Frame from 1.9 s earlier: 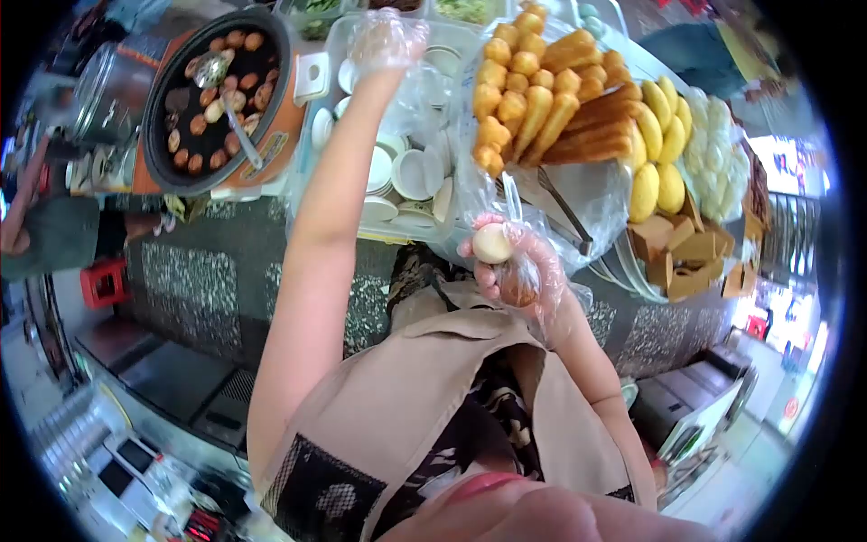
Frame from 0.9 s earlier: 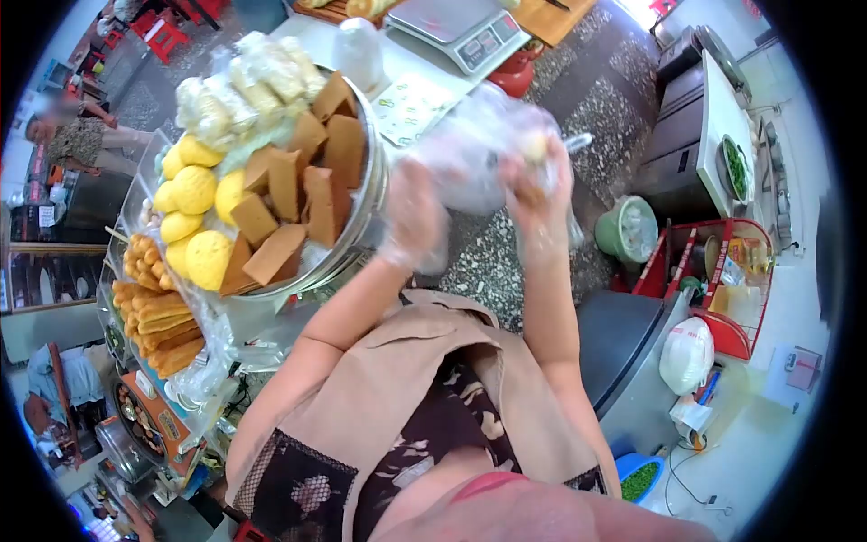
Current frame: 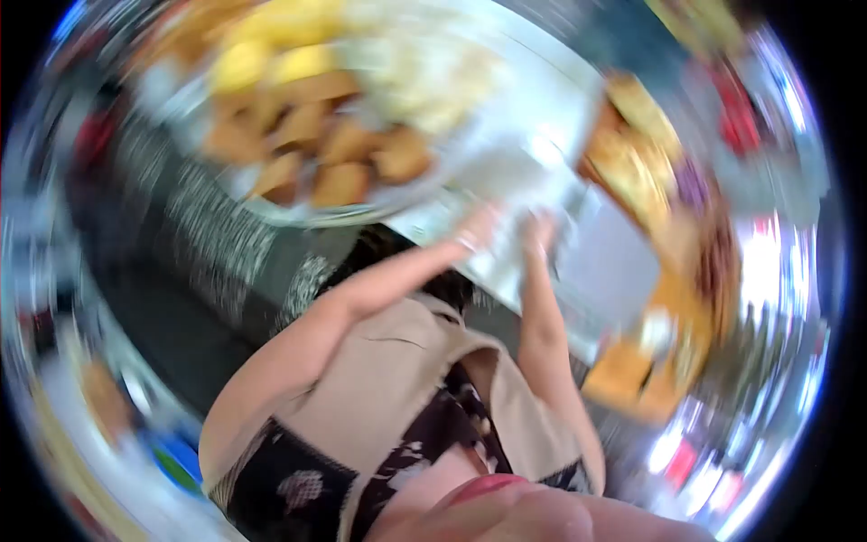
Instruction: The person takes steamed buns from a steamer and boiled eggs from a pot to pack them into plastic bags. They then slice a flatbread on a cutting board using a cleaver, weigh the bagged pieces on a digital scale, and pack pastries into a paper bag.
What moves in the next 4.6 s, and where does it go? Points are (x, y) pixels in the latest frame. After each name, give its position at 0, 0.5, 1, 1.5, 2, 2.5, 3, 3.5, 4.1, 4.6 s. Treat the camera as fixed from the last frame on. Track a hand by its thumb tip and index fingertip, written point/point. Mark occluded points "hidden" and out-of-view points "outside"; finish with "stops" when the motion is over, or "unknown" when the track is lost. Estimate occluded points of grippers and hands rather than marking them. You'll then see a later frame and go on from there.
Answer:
clear plastic carrier bag: (512, 224) hidden hidden hidden hidden hidden hidden (483, 300) (535, 220) (565, 219)
sealed drink cup with yellow-green lid: hidden hidden hidden (53, 358) (61, 347) (32, 334) (190, 383) (472, 399) (533, 206) (543, 199)
left hand: (490, 227)/(496, 213) (244, 375)/(234, 360) (145, 393)/(139, 387) (108, 359)/(104, 365) (107, 360)/(104, 364) (98, 350)/(96, 351) (187, 280)/(187, 267) (402, 300)/(426, 298) (485, 215)/(492, 215) (496, 228)/(505, 221)
right hand: (521, 217)/(529, 215) (453, 165)/(470, 153) (81, 322)/(75, 311) (61, 356)/(51, 346) (65, 351)/(56, 342) (40, 343)/(25, 330) (197, 369)/(209, 370) (455, 367)/(508, 389) (512, 215)/(538, 198) (524, 213)/(543, 192)

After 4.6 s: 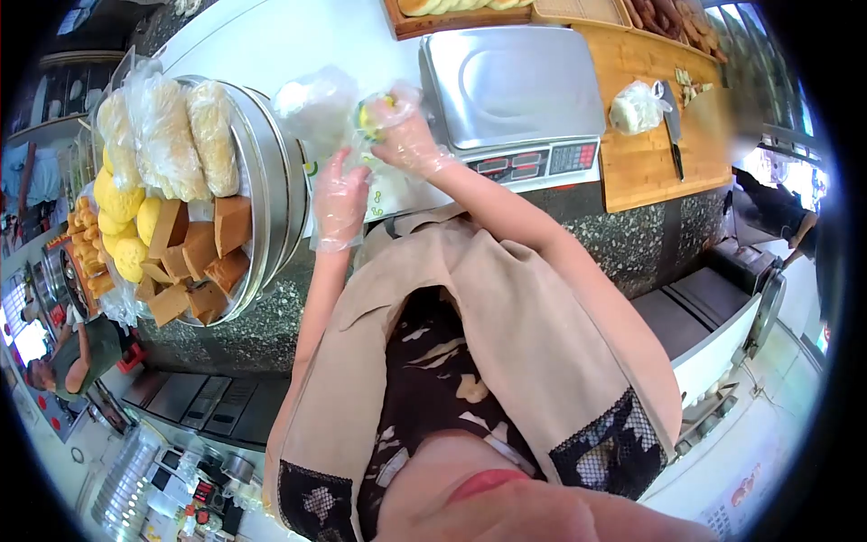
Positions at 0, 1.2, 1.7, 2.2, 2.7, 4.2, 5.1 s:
clear plastic carrier bag: (373, 138) (404, 139) (404, 136) (385, 148) (378, 144) (367, 161) (438, 139)
sealed drink cup with yellow-green lid: (377, 115) (378, 119) (378, 119) (378, 119) (381, 122) (404, 138) (445, 121)
left hand: (364, 182)/(364, 171) (382, 184)/(377, 168) (404, 137)/(404, 113) (387, 154)/(389, 137) (339, 143)/(329, 141) (321, 144)/(329, 138) (378, 125)/(372, 103)
right hand: (377, 142)/(373, 107) (431, 101)/(431, 98) (415, 93)/(413, 97) (394, 98)/(383, 87) (429, 100)/(411, 96) (402, 104)/(388, 102) (405, 126)/(400, 121)

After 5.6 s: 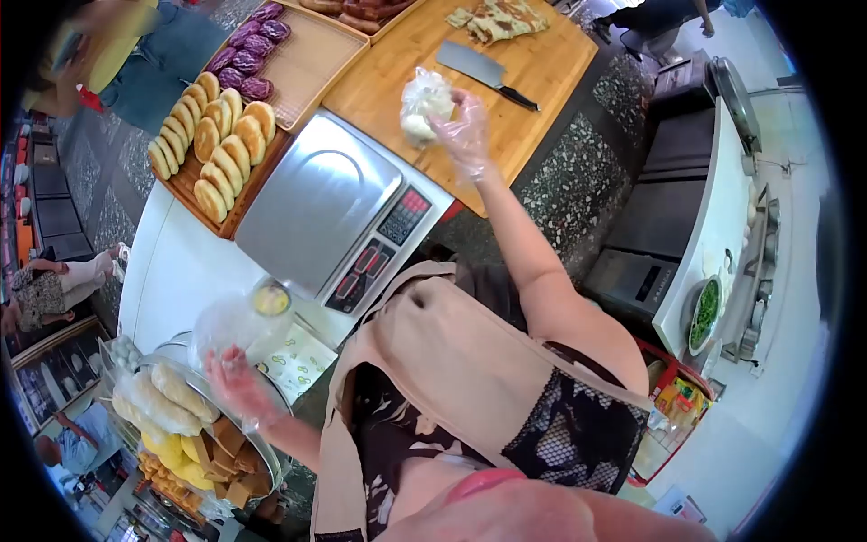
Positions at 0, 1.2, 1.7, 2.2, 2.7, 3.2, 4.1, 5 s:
clear plastic carrier bag: (251, 322) (156, 295) (132, 300) (124, 282) (123, 264) (128, 241) hidden hidden
sealed drink cup with yellow-green lid: (271, 299) (271, 299) (168, 271) (185, 261) (186, 236) hidden hidden hidden
small bag of white buns: (425, 107) (343, 64) hidden hidden hidden hidden (70, 69) (70, 69)
left hand: (216, 361)/(209, 347) (111, 305)/(113, 298) (91, 260)/(96, 251) (91, 249)/(89, 244) (98, 234)/(99, 233) (88, 218)/(89, 200) (179, 217)/(162, 189) (427, 239)/(414, 217)
right hand: (413, 123)/(426, 103) (243, 78)/(230, 49) (79, 286)/(71, 239) (105, 270)/(111, 258) (103, 225)/(115, 226) (107, 212)/(112, 198) unknown

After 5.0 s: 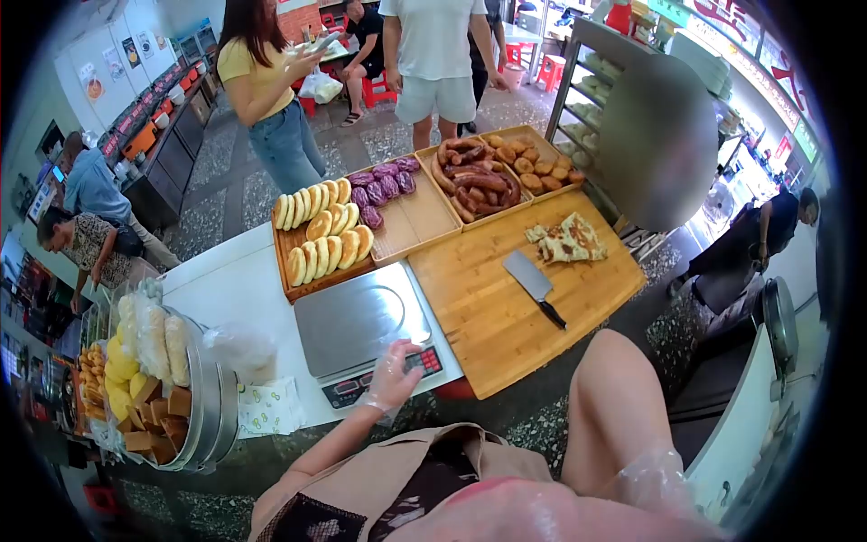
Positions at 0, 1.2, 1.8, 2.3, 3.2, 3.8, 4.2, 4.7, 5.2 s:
white rectangular plate: hidden hidden (722, 74) (693, 196) (751, 92) hidden hidden hidden hidden
clear plastic bag: hidden hidden hidden hidden hidden hidden hidden (224, 340) (178, 349)
left hand: (419, 369)/(419, 350) (640, 239)/(638, 224) (671, 243)/(666, 233) (681, 215)/(670, 208) (678, 214)/(671, 211) (589, 280)/(574, 280) (233, 341)/(222, 342) (200, 330)/(203, 335) (167, 338)/(161, 348)
right hand: outside (729, 71)/(727, 67) (724, 63)/(724, 58) (714, 199)/(716, 196) (745, 97)/(747, 94) (707, 103)/(706, 96) (572, 207)/(569, 199) (479, 270)/(478, 272) (419, 332)/(421, 334)

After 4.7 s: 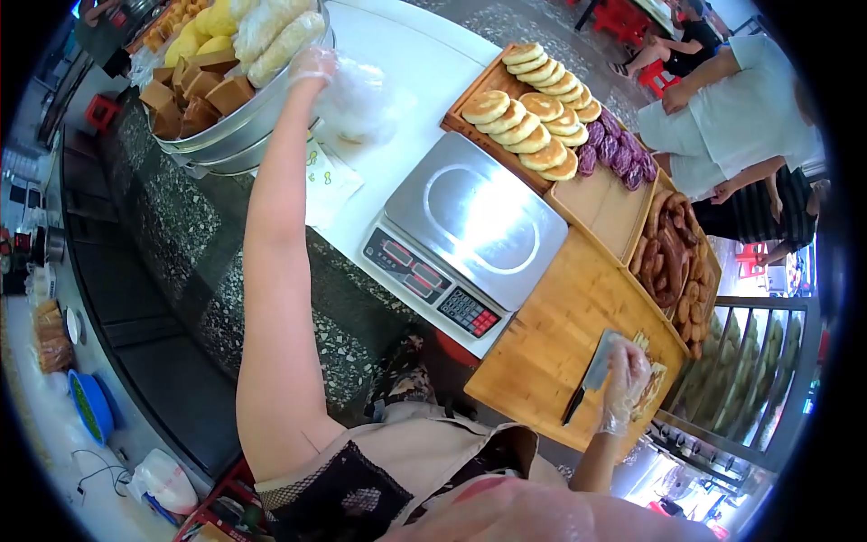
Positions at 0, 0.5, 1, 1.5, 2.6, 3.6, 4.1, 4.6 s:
clear plastic bag: (345, 84) (286, 45) (609, 344) (638, 491) (631, 467) (634, 465) (627, 438) (633, 432)
perforated steel steamer drawer: (667, 441) (667, 441) (667, 441) (667, 441) (667, 441) (666, 444) (644, 465) (643, 465)
left hand: (334, 52)/(331, 60) (288, 23)/(268, 28) (566, 373)/(568, 349) (661, 515)/(664, 501) (652, 481)/(651, 475) (636, 481)/(643, 470) (628, 458)/(635, 445) (635, 453)/(641, 438)
right hand: (620, 347)/(616, 346) (525, 319)/(522, 320) (625, 410)/(626, 396) (632, 521)/(640, 520) (651, 465)/(653, 463) (680, 452)/(686, 447) (632, 496)/(633, 493) (669, 441)/(683, 432)

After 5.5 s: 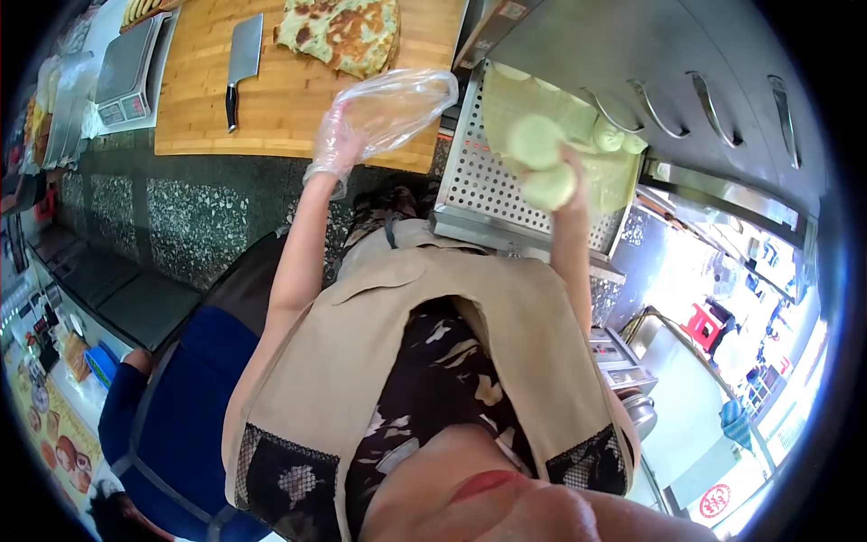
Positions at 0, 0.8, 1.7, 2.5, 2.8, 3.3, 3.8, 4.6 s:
clear plastic bag: (396, 110) (374, 84) (377, 86) (377, 86) (377, 86) (377, 86) (377, 86) (362, 87)
perforated steel steamer drawer: (535, 176) (535, 176) (535, 176) (573, 148) (589, 137) hidden hidden hidden
perforated steel steamer drawer: (612, 115) (612, 115) (612, 115) (612, 115) (612, 123) (557, 208) (557, 182) (557, 182)
yellowish steamer liner cloth: (566, 146) (566, 146) (570, 156) (584, 137) hidden hidden hidden hidden
pair of white steamed buns: (542, 163) (375, 99) (375, 99) (375, 99) (375, 99) (375, 99) (375, 99) hidden
pleated steamed bun: hidden hidden hidden hidden hidden (594, 146) (583, 133) (331, 73)
pleated steamed bun: hidden hidden hidden hidden hidden (614, 210) (599, 193) (374, 77)
left hand: (363, 131)/(351, 100) (312, 102)/(311, 61) (539, 183)/(533, 175) (563, 201)/(573, 188) (506, 205)/(519, 194) (502, 169)/(514, 158) (577, 154)/(584, 109) (344, 63)/(346, 59)
right hand: (559, 138)/(531, 127) (500, 190)/(514, 174) (596, 205)/(595, 203) (607, 170)/(624, 160) (593, 115)/(603, 121) (537, 282)/(544, 273) (582, 201)/(609, 172) (373, 59)/(373, 59)

